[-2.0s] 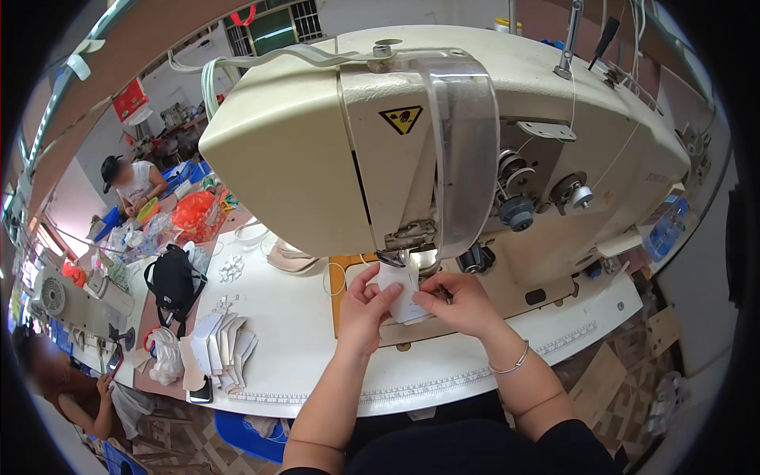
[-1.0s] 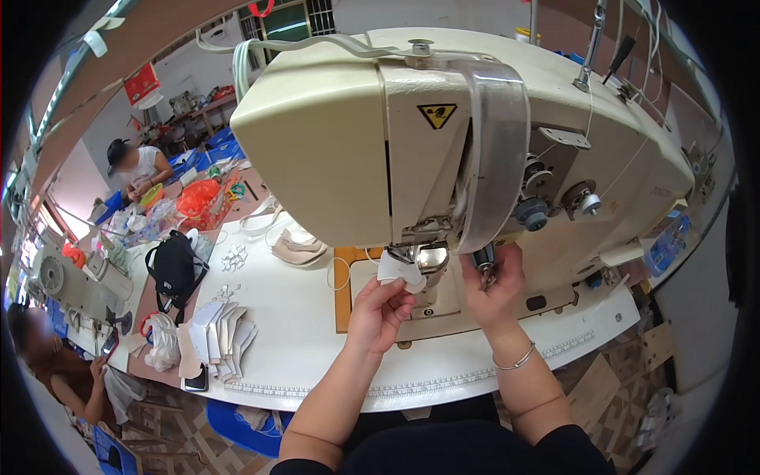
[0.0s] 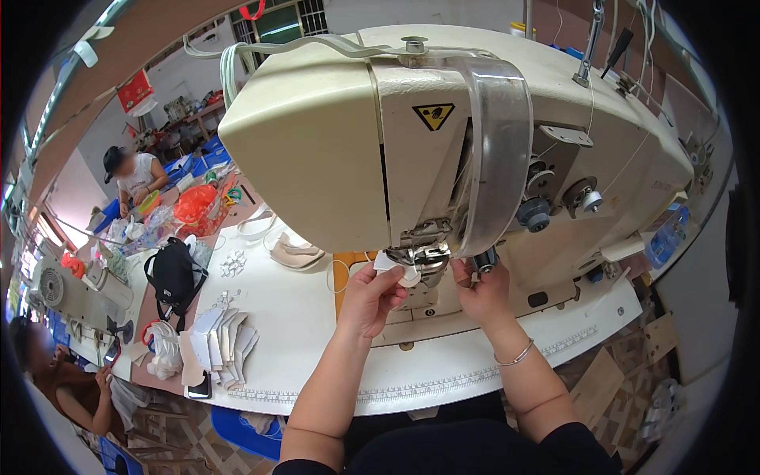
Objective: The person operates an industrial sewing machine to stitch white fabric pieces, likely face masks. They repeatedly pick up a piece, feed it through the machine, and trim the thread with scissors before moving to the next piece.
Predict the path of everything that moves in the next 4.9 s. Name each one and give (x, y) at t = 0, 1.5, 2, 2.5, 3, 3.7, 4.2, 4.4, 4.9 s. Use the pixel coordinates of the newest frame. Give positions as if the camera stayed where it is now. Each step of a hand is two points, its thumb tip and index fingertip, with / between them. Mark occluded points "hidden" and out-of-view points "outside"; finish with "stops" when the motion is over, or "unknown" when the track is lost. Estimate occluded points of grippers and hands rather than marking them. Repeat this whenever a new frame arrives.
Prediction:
white fabric piece: (395, 268) (379, 268) (377, 265) (389, 288) (400, 279) (388, 265) (335, 257) (209, 311) (205, 336)
green-handled thread snips: (474, 275) (444, 300) (444, 300) (445, 294) (447, 295) (454, 300) (449, 307) (426, 320) (422, 324)
left hand: (398, 268)/(397, 265) (384, 273)/(386, 267) (386, 267)/(387, 260) (399, 312)/(405, 309) (399, 297)/(412, 288) (386, 263)/(387, 251) (347, 270)/(330, 244) (232, 310)/(207, 296) (311, 260)/(310, 256)
right hand: (457, 271)/(464, 253) (436, 290)/(422, 269) (436, 290)/(425, 268) (422, 289)/(423, 289) (423, 283)/(422, 290) (432, 291)/(426, 297) (430, 298)/(428, 304) (403, 316)/(402, 321) (401, 331)/(402, 333)

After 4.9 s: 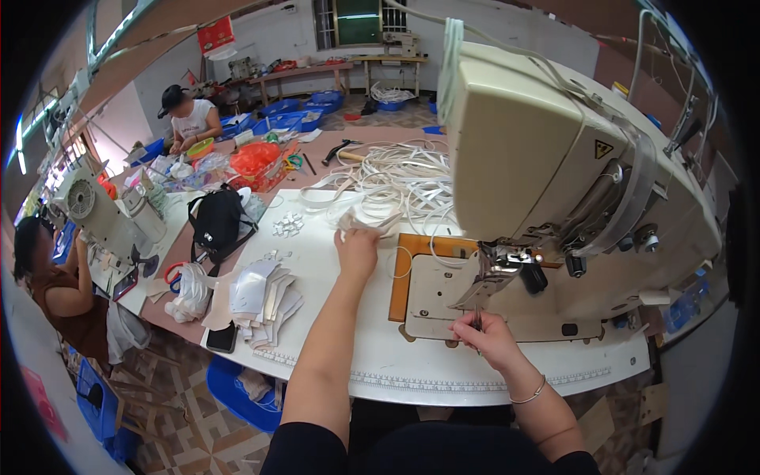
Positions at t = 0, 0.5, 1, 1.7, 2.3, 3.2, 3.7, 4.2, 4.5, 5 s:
white fabric piece: (360, 223) (463, 300) (462, 291) (468, 279) (478, 271) (462, 255) (465, 261) (470, 267) (466, 300) (468, 294)
green-handled thread snips: (477, 324) (507, 306) (506, 306) (512, 308) (513, 314) (510, 322) (510, 319) (514, 316) (516, 316) (523, 312)
left hand: (376, 240)/(376, 237) (466, 283)/(462, 285) (474, 264)/(474, 265) (468, 297)/(485, 288) (459, 272)/(479, 270) (459, 254)/(467, 252) (456, 260)/(467, 257) (471, 283)/(477, 270) (469, 266)/(466, 255) (465, 258)/(463, 248)
right hand: (458, 326)/(455, 329) (486, 300)/(482, 300) (491, 284)/(488, 290) (497, 290)/(489, 294) (499, 300)/(489, 303) (497, 309)/(487, 313) (497, 305)/(488, 307) (502, 299)/(493, 301) (505, 298)/(496, 300) (520, 283)/(512, 285)

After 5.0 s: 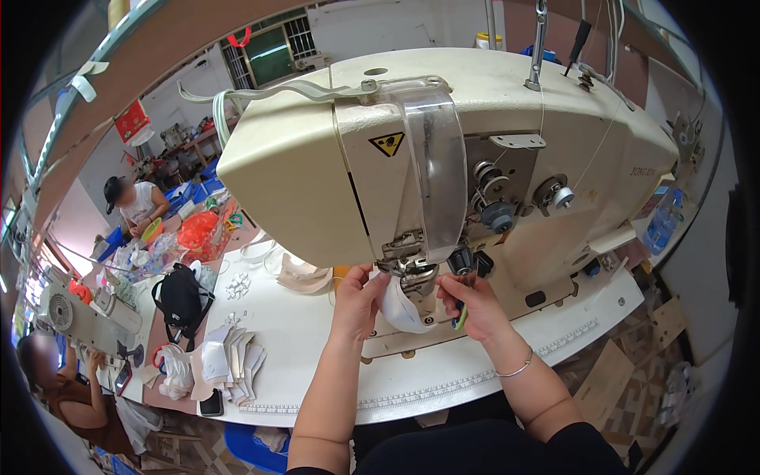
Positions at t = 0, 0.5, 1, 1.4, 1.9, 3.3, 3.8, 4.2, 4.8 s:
green-handled thread snips: (462, 305) (459, 295) (456, 294) (454, 293) (453, 295) (459, 289) (470, 289) (458, 294) (446, 305)
left hand: (384, 273)/(381, 264) (385, 274)/(382, 263) (386, 274)/(384, 262) (386, 274)/(384, 267) (386, 273)/(385, 266) (400, 299)/(384, 280) (413, 311)/(394, 294) (408, 306)/(391, 288) (390, 284)/(386, 268)
right hand: (448, 279)/(442, 282) (452, 256)/(454, 263) (448, 257)/(453, 262) (445, 261)/(448, 262) (428, 285)/(430, 290) (436, 297)/(437, 297) (466, 258)/(462, 257) (434, 302)/(435, 297) (422, 311)/(427, 306)

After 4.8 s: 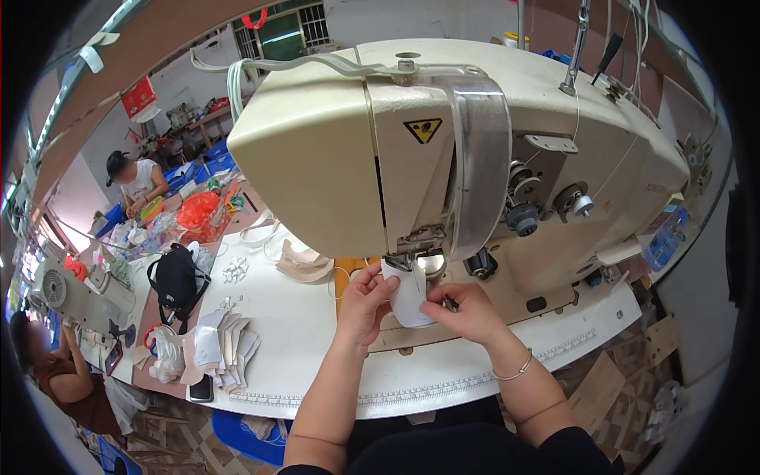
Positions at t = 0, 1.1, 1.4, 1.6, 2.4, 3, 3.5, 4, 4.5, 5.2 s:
white fabric piece: (407, 293) (398, 277) (393, 272) (394, 272) (387, 269) (390, 271) (374, 275) (380, 275) (381, 298) (400, 282)
green-handled thread snips: (449, 303) (447, 293) (477, 279) (476, 277) (440, 299) (439, 304) (437, 304) (436, 308) (432, 301) (439, 308)
left hand: (393, 278)/(389, 261) (402, 282)/(394, 272) (398, 276)/(394, 265) (397, 274)/(393, 263) (390, 259)/(394, 257) (384, 257)/(387, 252) (386, 276)/(386, 269) (374, 271)/(381, 269) (398, 312)/(404, 310) (386, 293)/(405, 283)
right hand: (424, 308)/(429, 303) (423, 288)/(426, 292) (460, 267)/(475, 262) (457, 273)/(466, 258) (428, 288)/(422, 277) (427, 292)/(421, 276) (428, 296)/(418, 276) (425, 297)/(419, 277) (413, 291)/(412, 298) (422, 288)/(413, 296)

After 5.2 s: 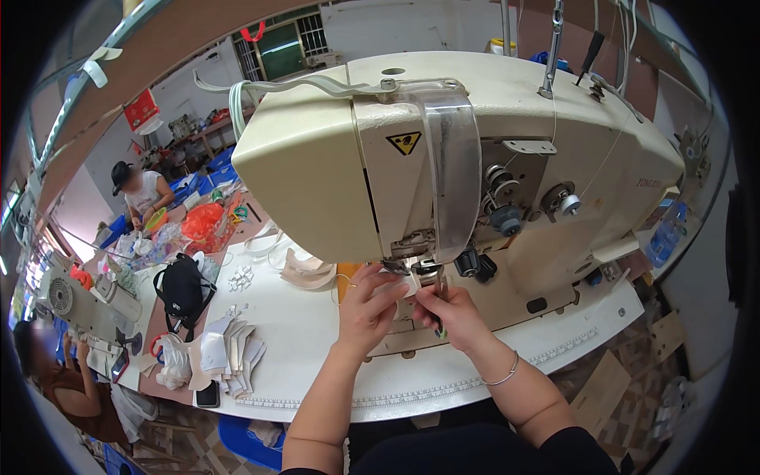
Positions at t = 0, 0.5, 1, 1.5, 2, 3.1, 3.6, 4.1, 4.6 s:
white fabric piece: (398, 286) (388, 278) (378, 275) (375, 275) (219, 333) (215, 345) stops
white fabric piece: hidden hidden hidden hidden hidden (387, 331) (404, 324) (399, 294) (397, 300)
green-handled thread snips: (438, 311) (444, 317) (442, 326) (432, 357) (392, 351) (438, 335) (445, 316) stops
left hand: (386, 298)/(404, 287) (385, 277)/(389, 274) (386, 282)/(380, 268) (398, 278)/(390, 257) (235, 336)/(215, 321) (349, 326)/(363, 318) (399, 316)/(396, 308) (396, 277)/(397, 271) (398, 303)/(393, 283)
right hand: (421, 292)/(413, 300) (426, 304)/(418, 310) (422, 318)/(414, 324) (438, 358)/(428, 347) (395, 353)/(388, 349) (412, 339)/(413, 334) (423, 323)/(427, 324) (418, 292)/(420, 299) (421, 297)/(421, 303)

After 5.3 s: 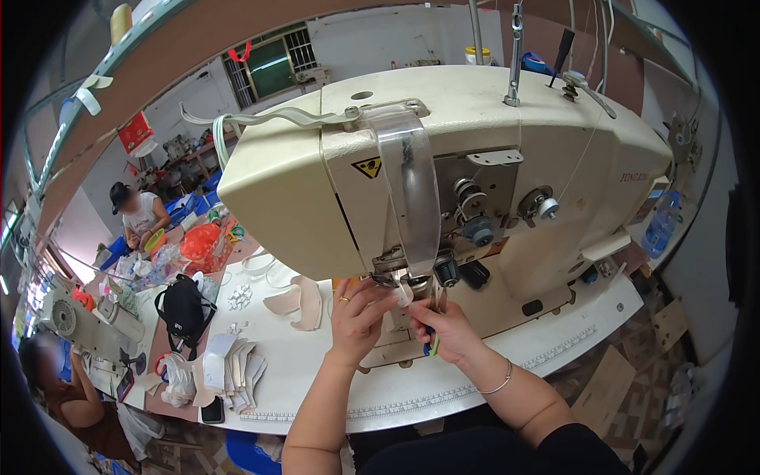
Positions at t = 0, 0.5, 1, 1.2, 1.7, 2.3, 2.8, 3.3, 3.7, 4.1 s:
white fabric piece: (398, 294) (380, 284) (380, 287) (379, 288) (386, 296) (392, 326) (410, 319) stops
green-handled thread snips: (435, 325) (446, 334) (441, 341) (437, 341) (435, 346) (439, 344) (455, 312) (457, 294) (452, 300) (464, 298)
left hand: (381, 304)/(395, 299) (377, 286)/(379, 286) (376, 284)/(379, 283) (373, 288)/(380, 285) (385, 311)/(389, 295) (379, 284)/(381, 278) (385, 299)/(382, 287) (388, 303)/(386, 294) (393, 309)/(387, 297) (408, 329)/(396, 310)
right hand: (414, 307)/(411, 311) (426, 322)/(422, 325) (422, 327)/(418, 331) (419, 329)/(416, 333) (416, 332)/(412, 336) (422, 327)/(421, 329) (447, 274)/(443, 279) (443, 283)/(443, 287) (432, 301)/(436, 296) (439, 296)/(444, 290)

